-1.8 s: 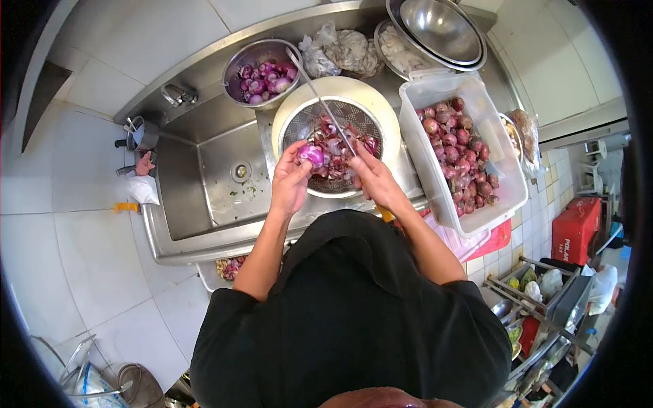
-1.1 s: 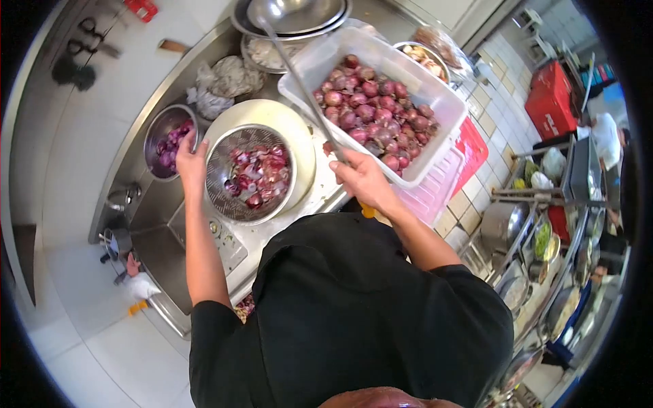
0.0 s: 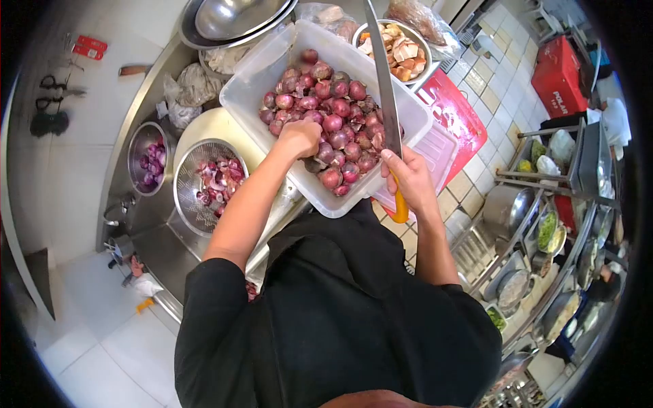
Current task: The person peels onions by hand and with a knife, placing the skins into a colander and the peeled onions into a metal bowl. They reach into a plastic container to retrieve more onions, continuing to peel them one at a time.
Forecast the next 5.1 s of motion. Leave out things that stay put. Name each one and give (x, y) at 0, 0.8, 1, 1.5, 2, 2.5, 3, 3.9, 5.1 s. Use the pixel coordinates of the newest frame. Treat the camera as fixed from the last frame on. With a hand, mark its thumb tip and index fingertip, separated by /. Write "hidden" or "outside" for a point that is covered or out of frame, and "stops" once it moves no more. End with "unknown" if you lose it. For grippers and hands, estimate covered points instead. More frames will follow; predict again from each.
long knife with yellow handle: (388, 102) (261, 159) (208, 194) (176, 241) (210, 202) (209, 211) (172, 231) (176, 204) (186, 201)
red onion: hidden (198, 181) (192, 207) (191, 229) (188, 250) (204, 228) (184, 223) (189, 233) (181, 231)
left hand: (315, 143)/(312, 136) (208, 195)/(198, 168) (196, 215)/(188, 195) (197, 237)/(192, 222) (190, 259)/(188, 245) (211, 236)/(204, 220) (190, 234)/(180, 216) (193, 242)/(185, 222) (181, 236)/(175, 219)
right hand: (387, 151)/(386, 165) (272, 216)/(273, 190) (234, 224)/(232, 198) (199, 254)/(201, 219) (228, 225)/(243, 205) (229, 232)/(247, 220) (200, 251)/(202, 220) (192, 220)/(201, 234) (201, 218)/(219, 229)

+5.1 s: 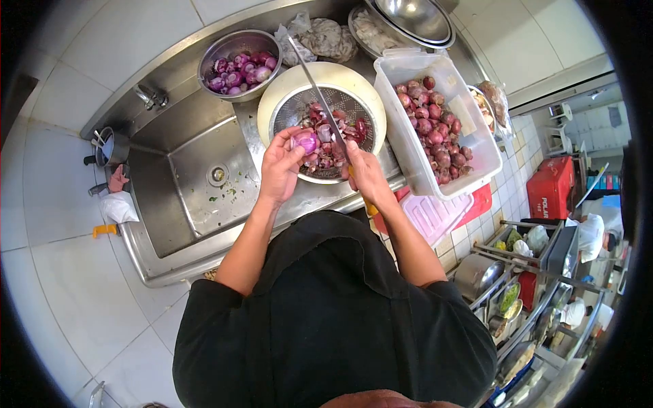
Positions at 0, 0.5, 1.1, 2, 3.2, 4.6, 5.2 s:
long knife with yellow handle: (331, 117) (282, 140) (291, 132) (346, 110) (298, 130) (445, 118) (497, 152)
red onion: (304, 143) (310, 145) (312, 144) (311, 154) (313, 154) hidden hidden
left hand: (304, 148)/(301, 127) (315, 156)/(311, 136) (317, 154)/(314, 134) (302, 158)/(312, 136) (316, 159)/(312, 141) (381, 87)/(382, 69) (425, 125)/(426, 123)
right hand: (349, 142)/(342, 167) (329, 171)/(330, 143) (332, 165)/(329, 143) (361, 134)/(352, 159) (334, 167)/(330, 148) (433, 161)/(428, 145) (479, 176)/(473, 176)

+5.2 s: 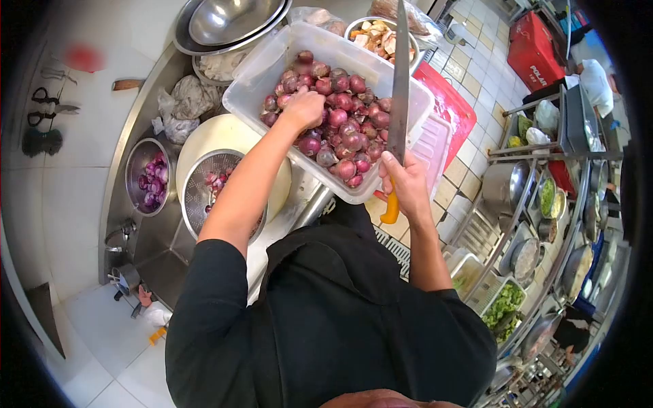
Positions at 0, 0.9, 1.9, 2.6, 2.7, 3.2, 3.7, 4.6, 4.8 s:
long knife with yellow handle: (399, 102) (202, 207) (196, 208) (205, 193) (203, 195) (193, 236) (197, 209) (199, 203) (188, 215)
red onion: hidden (207, 215) (204, 237) (199, 233) (199, 231) (195, 229) (194, 232) (210, 235) (204, 237)
left hand: (316, 114)/(319, 108) (204, 219)/(203, 199) (206, 248)/(197, 225) (197, 238)/(192, 218) (199, 235)/(192, 217) (195, 234)/(189, 220) (194, 235)/(189, 222) (208, 240)/(206, 221) (203, 244)/(201, 227)
right hand: (386, 154)/(381, 155) (240, 233)/(241, 206) (215, 214)/(221, 232) (221, 204)/(233, 216) (222, 212)/(233, 209) (226, 253)/(229, 227) (217, 233)/(226, 227) (219, 219)/(235, 234) (218, 237)/(226, 223)

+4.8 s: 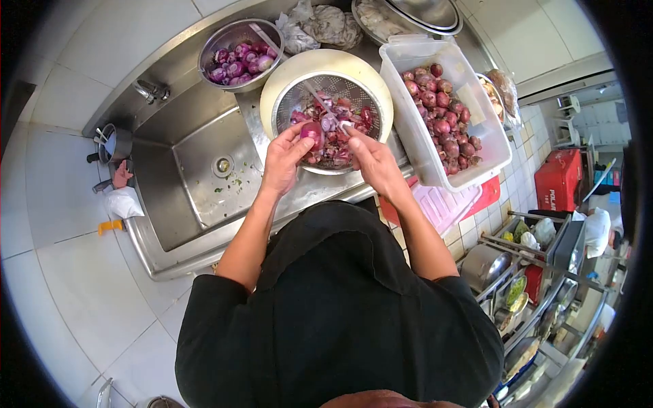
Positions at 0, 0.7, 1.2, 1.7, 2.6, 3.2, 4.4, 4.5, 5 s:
long knife with yellow handle: (320, 102) (320, 110) (341, 91) (287, 134) (347, 90) (298, 108) (322, 106) (320, 106) (326, 100)
red onion: (312, 135) (318, 150) (316, 139) (314, 138) (309, 134) (316, 139) stops
left hand: (310, 140)/(312, 124) (317, 161)/(319, 133) (316, 153)/(317, 125) (322, 153)/(313, 127) (302, 138)/(312, 117) (320, 144)/(320, 123) (324, 149)/(316, 121) (326, 151)/(318, 122) (327, 154)/(313, 121)
right hand: (351, 140)/(346, 137) (349, 143)/(336, 154) (362, 131)/(352, 133) (334, 161)/(332, 137) (367, 119)/(357, 142) (338, 148)/(336, 126) (352, 143)/(350, 136) (352, 143)/(350, 131) (347, 138)/(335, 145)

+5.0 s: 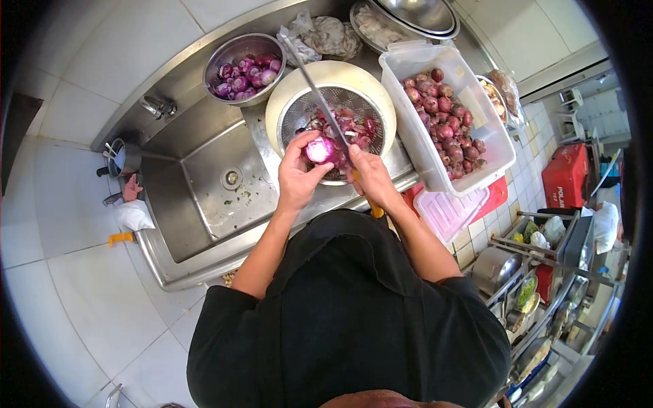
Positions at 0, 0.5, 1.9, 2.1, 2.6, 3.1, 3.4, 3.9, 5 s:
long knife with yellow handle: (328, 112) (298, 127) (339, 110) (298, 129) (322, 110) (372, 113) (450, 111) (508, 149) (514, 152)
red onion: (320, 150) (315, 152) (310, 144) (315, 145) (301, 141) (245, 68) hidden hidden hidden
left hand: (331, 165)/(316, 134) (325, 167)/(312, 138) (324, 156)/(305, 128) (330, 158)/(313, 133) (315, 148)/(295, 130) (264, 67)/(239, 59) (383, 78)/(382, 64) (425, 110)/(427, 103) (433, 131)/(430, 118)
right hand: (350, 149)/(339, 156) (339, 163)/(334, 145) (358, 145)/(347, 151) (340, 164)/(337, 143) (353, 145)/(345, 136) (378, 155)/(368, 154) (440, 152)/(432, 142) (492, 176)/(487, 173) (495, 178)/(490, 184)

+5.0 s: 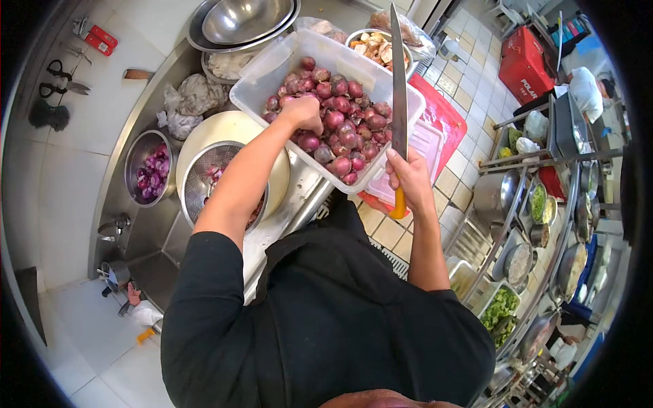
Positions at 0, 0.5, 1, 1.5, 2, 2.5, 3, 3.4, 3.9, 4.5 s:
long knife with yellow handle: (400, 105) (328, 111) (205, 195) (198, 212) (202, 191) (193, 189) (203, 183) (215, 183) (202, 222) (209, 189)
red onion: hidden (290, 139) (201, 201) (197, 205) (212, 209) (211, 199) (215, 212) (208, 224) (202, 226) (220, 218)
left hand: (315, 130)/(308, 118) (272, 122)/(290, 120) (202, 202)/(194, 185) (198, 209)/(193, 197) (219, 213)/(206, 199) (221, 203)/(205, 185) (226, 213)/(208, 203) (215, 227)/(196, 217) (203, 224)/(193, 217) (220, 219)/(211, 207)
right hand: (390, 150)/(388, 158) (328, 167)/(324, 151) (235, 220)/(238, 194) (231, 228)/(235, 207) (220, 203)/(228, 207) (212, 196)/(223, 210) (216, 181)/(230, 195) (221, 178)/(234, 193) (234, 222)/(236, 203) (228, 189)/(250, 201)

